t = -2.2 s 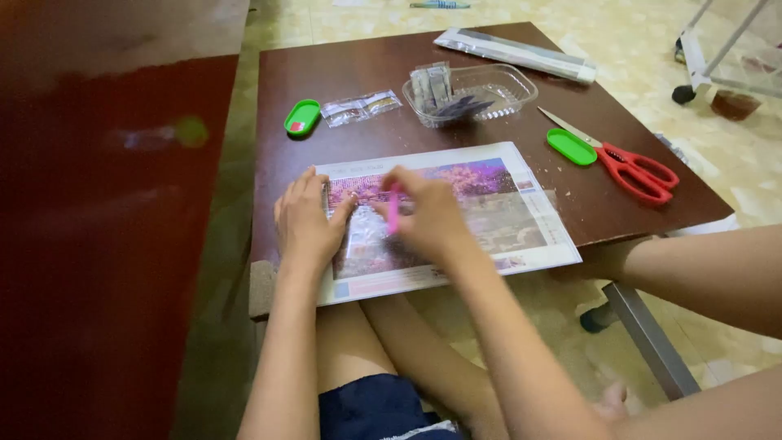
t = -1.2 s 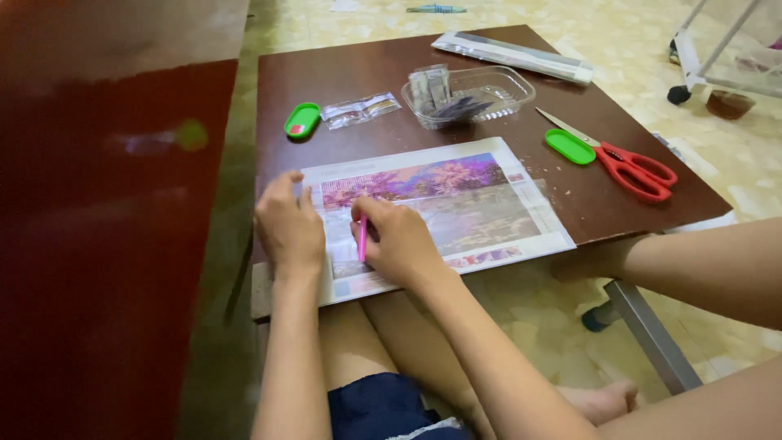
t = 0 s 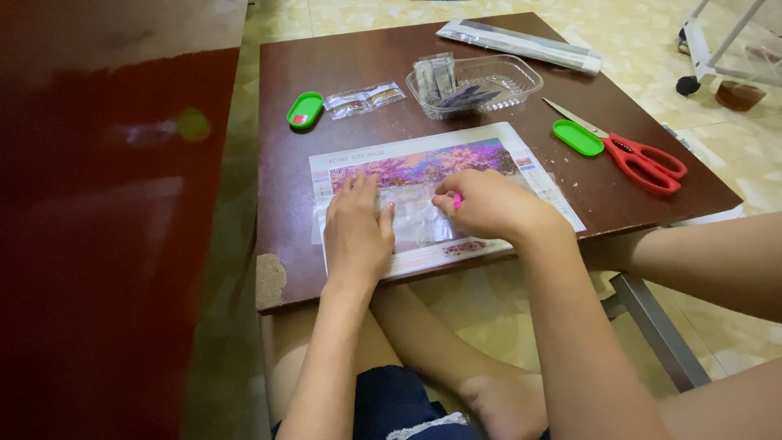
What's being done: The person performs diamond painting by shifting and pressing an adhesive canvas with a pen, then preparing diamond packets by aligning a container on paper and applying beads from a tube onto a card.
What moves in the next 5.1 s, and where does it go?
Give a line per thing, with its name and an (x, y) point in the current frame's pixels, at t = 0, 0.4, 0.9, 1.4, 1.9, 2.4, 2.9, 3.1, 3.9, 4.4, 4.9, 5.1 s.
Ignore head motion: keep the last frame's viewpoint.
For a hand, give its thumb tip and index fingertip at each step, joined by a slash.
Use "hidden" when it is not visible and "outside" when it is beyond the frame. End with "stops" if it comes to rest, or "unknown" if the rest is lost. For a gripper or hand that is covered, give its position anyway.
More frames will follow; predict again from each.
pink applicator pen: (456, 200) (444, 217) (437, 209) (432, 204) (407, 211) (415, 206) (427, 199) (455, 190) (480, 179) stops
left hand: (389, 209)/(374, 177) (402, 215)/(405, 200) (407, 207)/(396, 186) (411, 214)/(398, 186) (401, 226)/(399, 187) (397, 223)/(398, 192) (399, 209)/(385, 185) (400, 207)/(383, 186) (384, 192)/(362, 173) (444, 213)/(445, 184) (428, 201)/(406, 175) (414, 199)/(397, 173)
right hand: (445, 200)/(444, 207) (443, 219)/(439, 213) (423, 218)/(422, 184) (424, 213)/(421, 171) (404, 220)/(402, 196) (396, 204)/(407, 178) (406, 193)/(420, 173) (437, 185)/(451, 166) (466, 177)/(482, 157) stops

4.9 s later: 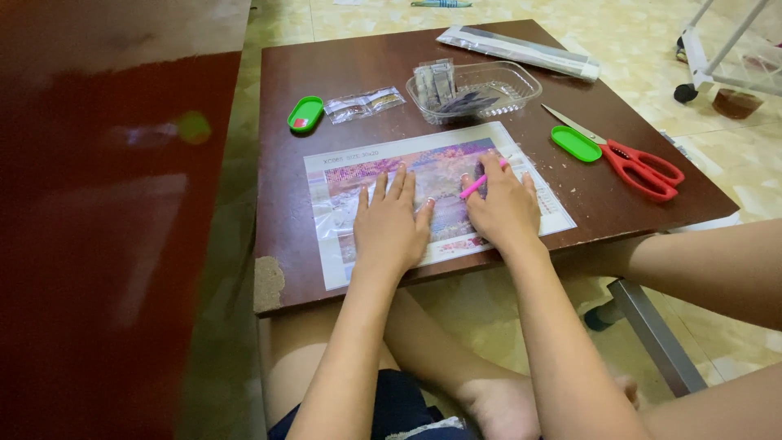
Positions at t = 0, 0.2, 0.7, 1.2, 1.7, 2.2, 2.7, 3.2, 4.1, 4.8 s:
pink applicator pen: (480, 181) (480, 181) (450, 187) hidden hidden hidden hidden hidden hidden hidden
left hand: (431, 203)/(409, 176) (417, 200)/(400, 174) (419, 202)/(403, 177) (416, 198)/(403, 174) (416, 192)/(404, 175) stops
right hand: (465, 179)/(482, 162) (466, 180)/(482, 161) (432, 177)/(436, 153) (428, 190)/(409, 161) (427, 199)/(413, 166) (425, 202)/(409, 166) (427, 194)/(418, 166) (461, 179)/(468, 160) (477, 175)/(487, 160) (478, 177)/(487, 160)

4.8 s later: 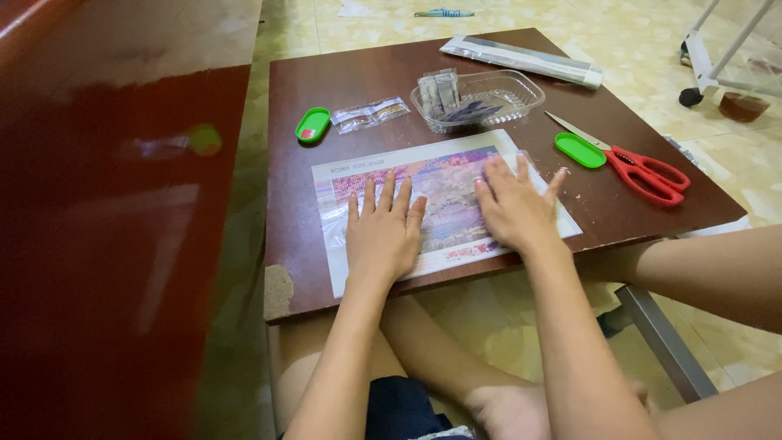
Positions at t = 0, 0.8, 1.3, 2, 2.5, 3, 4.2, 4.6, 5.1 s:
left hand: (423, 197)/(406, 184) (410, 204)/(383, 189) (382, 185)/(357, 189) (376, 182)/(355, 192) (388, 189)/(358, 193) (391, 184)/(358, 194) (391, 178)/(361, 191) (384, 178)/(360, 188) (350, 177)/(337, 158)
right hand: (480, 184)/(489, 166) (417, 208)/(412, 176) (391, 236)/(372, 207) (395, 214)/(392, 182) (398, 221)/(388, 188) (428, 196)/(432, 172) (493, 168)/(508, 149) (433, 181)/(441, 160) (361, 224)/(344, 193)

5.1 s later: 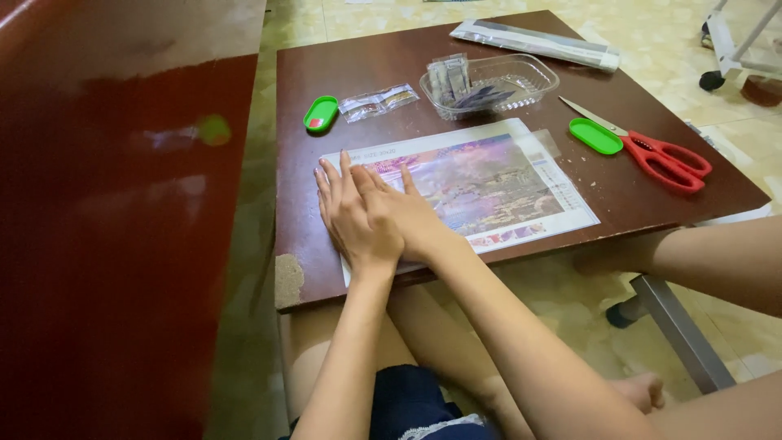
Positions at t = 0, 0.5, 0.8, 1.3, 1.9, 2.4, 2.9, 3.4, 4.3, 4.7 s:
pink applicator pen: hidden hidden hidden (518, 169) hidden hidden hidden (533, 113) hidden hidden
left hand: (358, 170)/(345, 151) (351, 172)/(344, 154) (349, 173)/(344, 156) (349, 171)/(345, 157) (374, 176)/(351, 139) (353, 174)/(319, 133) (403, 200)/(391, 186) (399, 213)/(397, 213) (336, 157)/(313, 150) (358, 177)/(338, 166)
right hand: (370, 217)/(353, 186) (388, 216)/(371, 195) (466, 177)/(462, 163) (516, 175)/(522, 155) (515, 123)/(504, 111) (519, 110)/(505, 102) (539, 108)/(533, 86) (540, 111)/(534, 76) (479, 176)/(460, 166) (481, 176)/(461, 165)

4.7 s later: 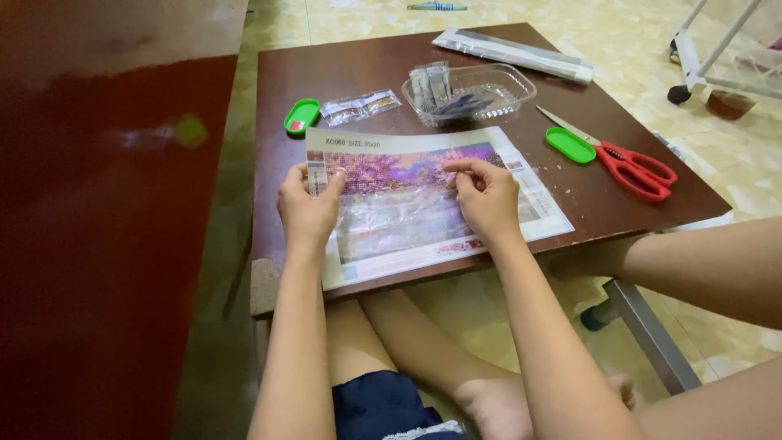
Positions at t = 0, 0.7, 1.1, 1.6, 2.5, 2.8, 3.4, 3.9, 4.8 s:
diamond painting canvas: (426, 205) (414, 197) (408, 200) (404, 205) (405, 203) (406, 203) (412, 203) (422, 209) (419, 207)
pink applicator pen: hidden (495, 192) (494, 192) (489, 197) (492, 195) (492, 194) (525, 150) (526, 160) hidden
clear plastic container of bead packets: (469, 94) (469, 94) (469, 94) (469, 94) (469, 94) (469, 94) (469, 94) (469, 94) (454, 100)
left hand: (342, 179)/(322, 167) (313, 182)/(314, 168) (309, 182)/(308, 169) (307, 184)/(304, 169) (304, 182)/(301, 167) (305, 182)/(302, 168) (308, 180)/(307, 166) (313, 187)/(313, 172) (314, 194)/(292, 164)
right hand: (463, 181)/(445, 169) (499, 165)/(490, 149) (499, 164)/(491, 150) (496, 169)/(488, 156) (500, 169)/(492, 156) (498, 170)/(492, 156) (523, 160)/(536, 132) (530, 166)/(539, 156) (484, 118)/(479, 108)

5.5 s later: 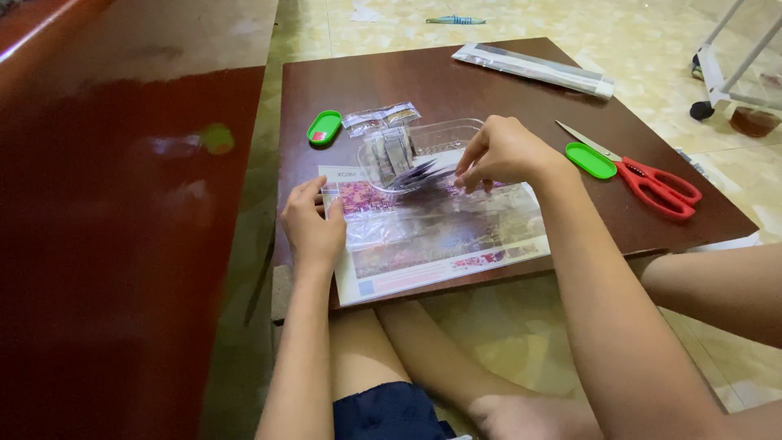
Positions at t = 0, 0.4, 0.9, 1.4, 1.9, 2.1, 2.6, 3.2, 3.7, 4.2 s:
clear plastic container of bead packets: (425, 156) (423, 165) (405, 166) (404, 168) (404, 165) stops
left hand: (339, 203)/(325, 179) (375, 208)/(359, 159) (373, 166)/(366, 146) (386, 172)/(386, 152) (400, 170)/(399, 154) (408, 185)/(403, 172) (409, 202)/(399, 191) (396, 193)/(377, 170) (403, 191)/(381, 161) (403, 193)/(374, 161)
right hand: (469, 190)/(458, 180) (451, 195)/(443, 174) (429, 154)/(432, 145) (427, 154)/(430, 140) (438, 122)/(426, 121) (433, 133)/(438, 110) (431, 159)/(431, 133) (416, 162)/(416, 145) (416, 164)/(416, 147) (421, 166)/(421, 149)

